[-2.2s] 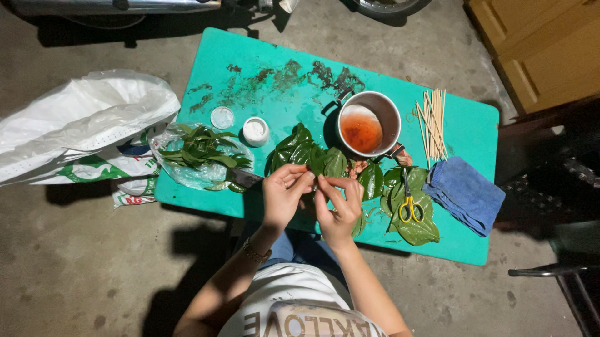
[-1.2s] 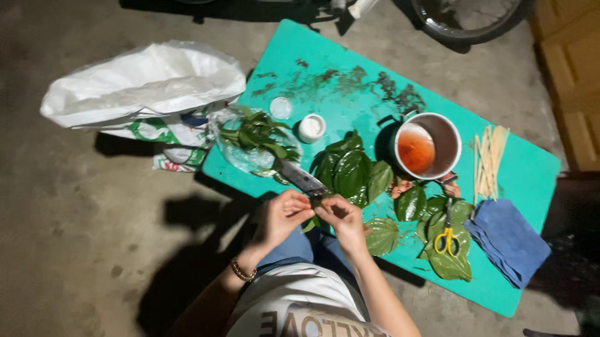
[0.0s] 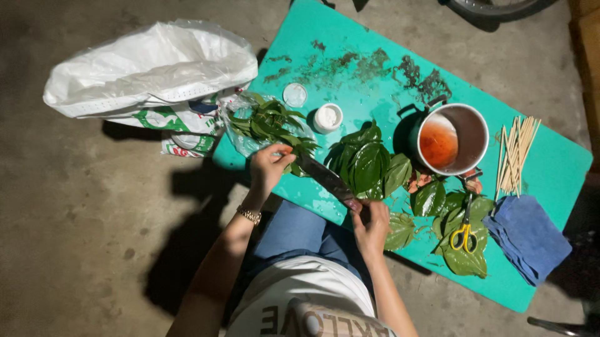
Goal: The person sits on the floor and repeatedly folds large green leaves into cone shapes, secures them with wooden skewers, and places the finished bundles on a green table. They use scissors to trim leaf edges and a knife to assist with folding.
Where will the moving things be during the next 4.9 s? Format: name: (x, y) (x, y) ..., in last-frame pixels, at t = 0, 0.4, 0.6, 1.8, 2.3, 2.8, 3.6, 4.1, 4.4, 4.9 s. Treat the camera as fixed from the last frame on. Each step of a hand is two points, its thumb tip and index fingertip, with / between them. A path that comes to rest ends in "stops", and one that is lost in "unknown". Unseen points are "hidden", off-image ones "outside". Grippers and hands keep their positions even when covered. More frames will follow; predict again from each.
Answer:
knife with wooden handle: (335, 184) (357, 187) (379, 178) (371, 174) (376, 158) stops
bundle of folded leaves: (300, 154) (296, 156) (300, 157) (309, 159) (358, 177) (377, 185) (411, 179) (452, 219) (449, 213) (441, 213)
left hand: (293, 156)/(289, 150) (293, 155)/(286, 149) (296, 157)/(286, 148) (305, 165)/(300, 150) (332, 175)/(341, 171) (350, 181)/(357, 181) (393, 183)/(400, 160) (406, 212)/(424, 198) (404, 212)/(416, 200) (408, 218)/(416, 202)
right hand: (354, 212)/(363, 202) (372, 223)/(383, 213) (389, 216)/(401, 207) (381, 209)/(394, 197) (361, 188)/(361, 188) (363, 187)/(369, 186) (389, 190)/(388, 183) (415, 237)/(430, 177) (408, 218)/(419, 194) (412, 217)/(416, 204)

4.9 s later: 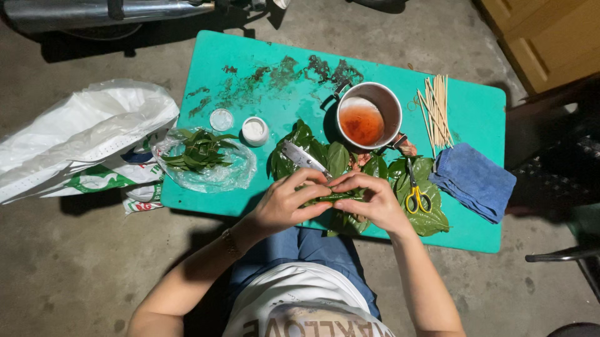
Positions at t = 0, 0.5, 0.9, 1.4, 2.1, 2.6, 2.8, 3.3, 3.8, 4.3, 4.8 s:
bundle of folded leaves: (336, 196) (329, 192) (328, 190) (347, 197) (397, 193) (419, 223) (432, 224) (441, 178) (417, 185) (390, 203) (387, 207)
thin rubber band: (414, 104) (414, 104) (414, 104) (414, 104) (409, 100) (407, 98) (407, 98) (451, 146) (417, 164) (373, 149) (399, 184)
left hand: (326, 208)/(327, 192) (325, 202)/(323, 186) (327, 204)/(326, 177) (339, 202)/(340, 190) (381, 143)/(385, 120) (400, 98)/(399, 98) (398, 102)/(397, 103) (443, 147)/(439, 141) (411, 167)/(414, 164) (361, 144)/(363, 148) (386, 184)/(401, 184)
right hand: (338, 206)/(337, 193) (333, 196)/(333, 187) (337, 199)/(338, 190) (347, 208)/(350, 190) (407, 201)/(410, 191) (436, 231)/(438, 222) (443, 231)/(443, 220) (456, 190)/(453, 173) (432, 195)/(431, 187) (394, 198)/(390, 186) (390, 209)/(386, 200)

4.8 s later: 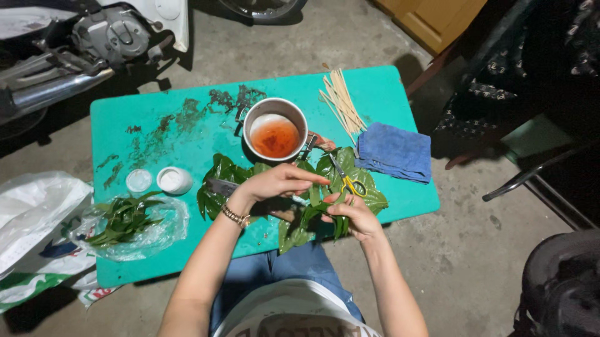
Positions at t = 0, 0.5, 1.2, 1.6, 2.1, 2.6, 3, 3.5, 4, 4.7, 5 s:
bundle of folded leaves: (328, 208) (334, 193) (324, 196) (320, 199) (319, 200) (316, 210) (309, 229) (306, 231) (293, 222) (140, 236) (141, 231)
thin rubber band: (317, 186) (326, 208) (307, 201) (307, 206) (307, 212) (307, 221) (293, 229) (295, 228) (283, 223) hidden hidden
left hand: (311, 189)/(326, 184) (322, 217)/(330, 209) (282, 200)/(289, 191) (289, 201)/(306, 181) (313, 222)/(314, 187) (297, 237)/(309, 187) (305, 253)/(309, 195) (301, 225)/(301, 204) (283, 233)/(285, 204) (154, 239)/(135, 240) (153, 231)/(136, 237)
right hand: (330, 209)/(325, 201) (334, 186)/(335, 178) (333, 195)/(334, 185) (335, 200)/(335, 187) (334, 198)/(331, 185) (323, 213)/(323, 199) (311, 240)/(307, 224) (304, 238)/(304, 221) (296, 231)/(302, 209) (256, 242)/(253, 236) (262, 255)/(259, 252)

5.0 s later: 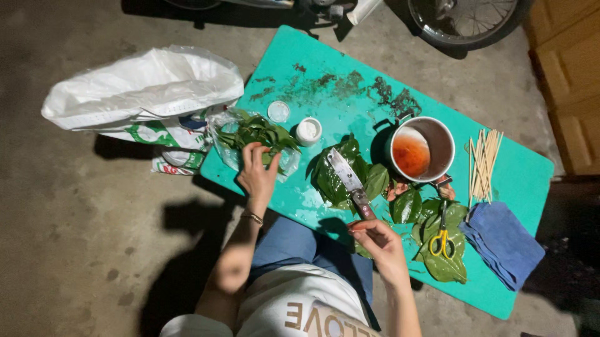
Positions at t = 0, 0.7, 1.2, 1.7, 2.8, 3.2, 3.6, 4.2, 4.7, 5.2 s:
knife with wooden handle: (352, 185) (360, 185) (389, 181) (405, 194) (504, 244) stops
yellow-handled scissors: (442, 235) (442, 235) (442, 235) (442, 235) (447, 222) (466, 233) (390, 189) (349, 149) (348, 147) (334, 135)
large green betel leaf: (336, 178) (336, 178) (336, 178) (348, 172) (356, 175) (357, 174) (330, 171) (289, 154) (291, 154) (283, 166)
left hand: (280, 154)/(267, 150) (351, 192)/(352, 188) (362, 184)/(360, 171) (370, 167)/(354, 153) (366, 175)/(371, 162) (365, 178)/(369, 165) (331, 174)/(334, 162) (294, 169)/(287, 145) (298, 178)/(289, 148) (276, 170)/(282, 158)
right hand: (358, 235)/(356, 231) (376, 224)/(387, 211) (392, 220)/(404, 212) (411, 233)/(421, 223) (445, 237)/(455, 235) (465, 249)/(462, 245) (398, 201)/(401, 195) (357, 162)/(365, 153) (354, 159)/(363, 151) (334, 146)/(346, 140)

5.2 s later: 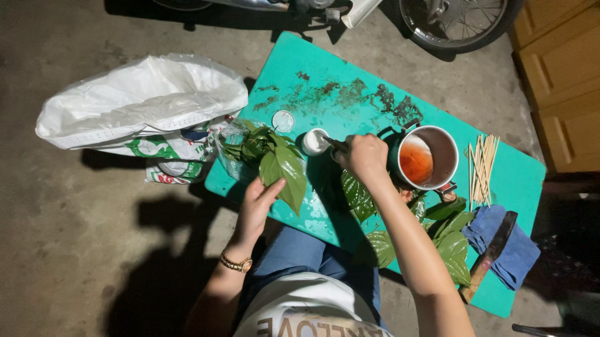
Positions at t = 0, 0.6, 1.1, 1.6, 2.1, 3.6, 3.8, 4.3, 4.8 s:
yellow-handled scissors: (337, 145) (338, 156) (343, 192) (354, 208) (453, 233) (456, 236) stops
large green betel leaf: (284, 175) (280, 168) (306, 167) (316, 169) (366, 186) (393, 207) (390, 209) (383, 195) (382, 191)
left hand: (282, 182)/(287, 169) (279, 177)/(283, 166) (300, 177)/(307, 168) (310, 179)/(318, 168) (357, 194)/(367, 179) (380, 215)/(394, 202) (378, 212)/(388, 205) (375, 203)/(376, 195) (374, 205)/(374, 195)
right hand: (337, 156)/(348, 150) (346, 166)/(353, 162) (352, 208)/(359, 203) (361, 222)/(370, 216) (437, 240)/(432, 243) (402, 225)/(407, 216) (398, 223)/(405, 215) (389, 223)/(397, 212) (383, 226)/(388, 209)

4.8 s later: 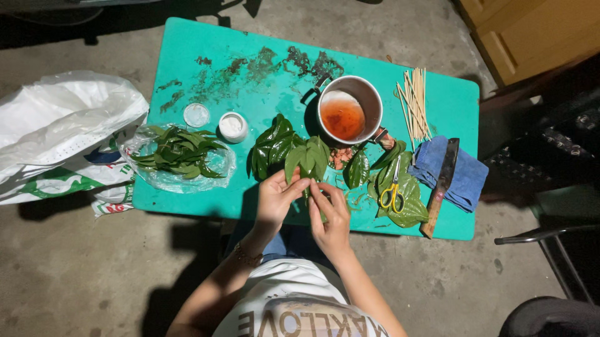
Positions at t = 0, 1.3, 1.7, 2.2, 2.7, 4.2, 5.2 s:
large green betel leaf: (306, 166) (310, 174) (312, 172) (310, 168) (313, 179) (308, 168) (301, 173)
left hand: (304, 181)/(304, 171) (307, 187)/(307, 177) (307, 188)/(311, 179) (304, 185)/(307, 173) (308, 200)/(314, 181) (310, 183)/(312, 171) (306, 186)/(306, 177)
right hand: (312, 201)/(311, 183) (314, 199)/(320, 194) (316, 197)/(326, 185) (319, 193)/(324, 180) (324, 191)/(323, 177) (321, 183)/(323, 177) (322, 182)/(327, 168)

